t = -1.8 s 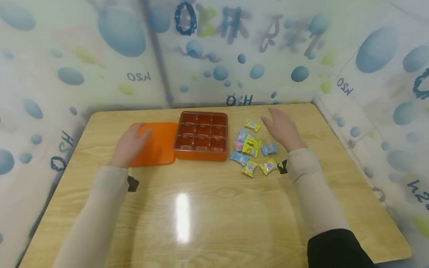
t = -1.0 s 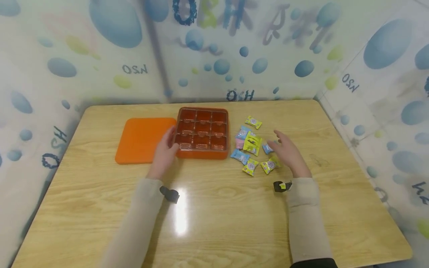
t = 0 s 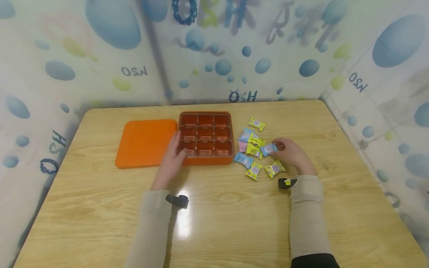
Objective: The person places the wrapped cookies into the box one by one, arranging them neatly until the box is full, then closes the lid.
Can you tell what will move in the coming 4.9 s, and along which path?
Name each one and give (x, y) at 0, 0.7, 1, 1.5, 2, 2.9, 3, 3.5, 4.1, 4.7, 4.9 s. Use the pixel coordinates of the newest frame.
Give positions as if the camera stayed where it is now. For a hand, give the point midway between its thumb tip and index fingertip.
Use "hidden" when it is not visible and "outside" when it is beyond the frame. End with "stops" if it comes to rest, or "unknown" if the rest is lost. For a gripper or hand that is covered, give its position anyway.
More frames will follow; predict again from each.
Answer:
blue wrapped cookie: (269, 149) (265, 151) (265, 151) (267, 150) (267, 149) (271, 141) (271, 140) (269, 134) (260, 134) (246, 135) (245, 135)
right hand: (268, 148) (264, 152) (262, 152) (264, 152) (264, 150) (267, 142) (267, 140) (266, 136) (260, 134) (247, 135) (246, 136)

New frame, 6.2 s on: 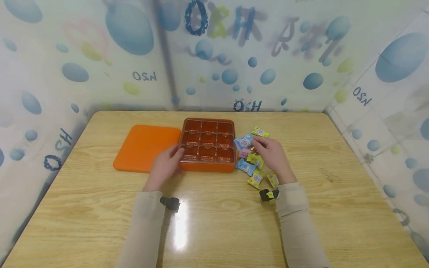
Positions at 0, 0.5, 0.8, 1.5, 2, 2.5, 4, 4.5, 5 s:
blue wrapped cookie: (244, 141) (245, 141) (245, 141) (233, 147) (229, 152) (228, 153) stops
right hand: (247, 140) (247, 140) (248, 140) (234, 145) (230, 148) (229, 152) (228, 153) (229, 150) (235, 146)

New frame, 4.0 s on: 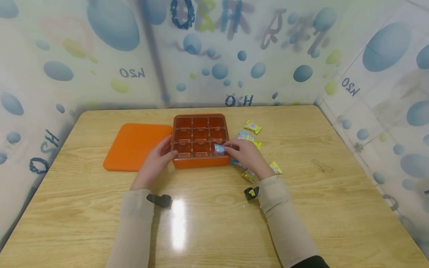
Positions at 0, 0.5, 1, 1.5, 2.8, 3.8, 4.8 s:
right hand: (220, 148) (221, 145) (227, 142) (234, 140) (242, 144) (241, 150) (241, 152)

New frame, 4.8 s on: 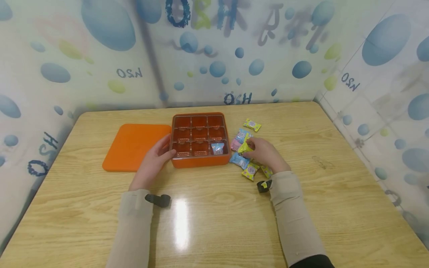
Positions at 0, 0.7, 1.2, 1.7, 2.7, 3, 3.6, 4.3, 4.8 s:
yellow wrapped cookie: (245, 145) (245, 143) (245, 145) (241, 141) (229, 124) (226, 126) (222, 127) (219, 130) (217, 133)
right hand: (240, 150) (241, 149) (242, 145) (239, 139) (231, 119) (228, 121) (225, 123) (222, 128) (220, 131)

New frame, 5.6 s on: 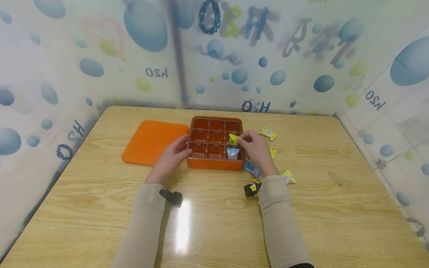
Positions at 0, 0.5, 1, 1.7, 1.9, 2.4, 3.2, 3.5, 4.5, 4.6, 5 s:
right hand: (235, 139) (233, 140) (232, 142) (229, 140) (229, 138) (229, 137) (230, 137) (237, 134) (256, 143) (261, 148) (277, 169)

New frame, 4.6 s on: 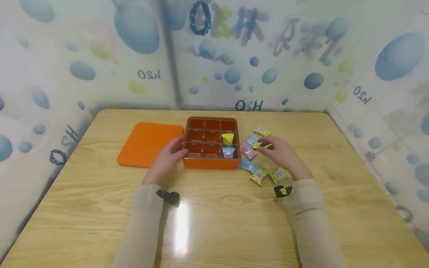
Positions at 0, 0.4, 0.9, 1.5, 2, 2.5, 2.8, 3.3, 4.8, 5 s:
yellow wrapped cookie: (280, 175) (280, 175) (271, 172) (267, 170) (263, 164) (259, 162) (256, 156) (257, 146) (244, 130) (242, 127)
right hand: (254, 145) (271, 166) (268, 169) (262, 168) (257, 164) (252, 162) (250, 157) (250, 149) (249, 128) (247, 128)

